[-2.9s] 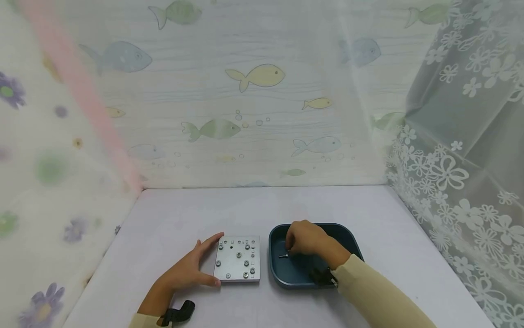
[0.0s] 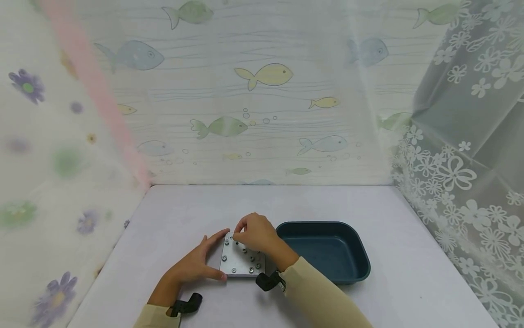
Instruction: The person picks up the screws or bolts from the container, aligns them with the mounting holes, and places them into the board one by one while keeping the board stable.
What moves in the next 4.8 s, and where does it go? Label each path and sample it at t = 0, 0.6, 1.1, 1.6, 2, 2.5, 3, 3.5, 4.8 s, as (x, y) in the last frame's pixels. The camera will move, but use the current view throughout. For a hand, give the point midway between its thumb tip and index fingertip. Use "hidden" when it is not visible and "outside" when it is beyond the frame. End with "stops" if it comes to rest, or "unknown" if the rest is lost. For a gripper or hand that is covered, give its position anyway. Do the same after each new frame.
right hand: (233, 235) (236, 242) (237, 244) (239, 238) (257, 242) (284, 251) (289, 255) (287, 254) (290, 249)

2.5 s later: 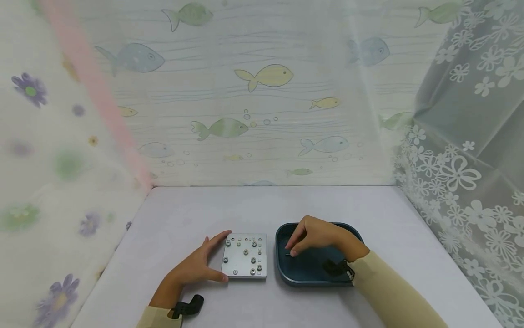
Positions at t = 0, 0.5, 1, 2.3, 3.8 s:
long silver screw: (289, 254) (289, 254) (289, 254) (291, 250) (269, 234)
right hand: (286, 252) (291, 256) (288, 255) (291, 251) (267, 233)

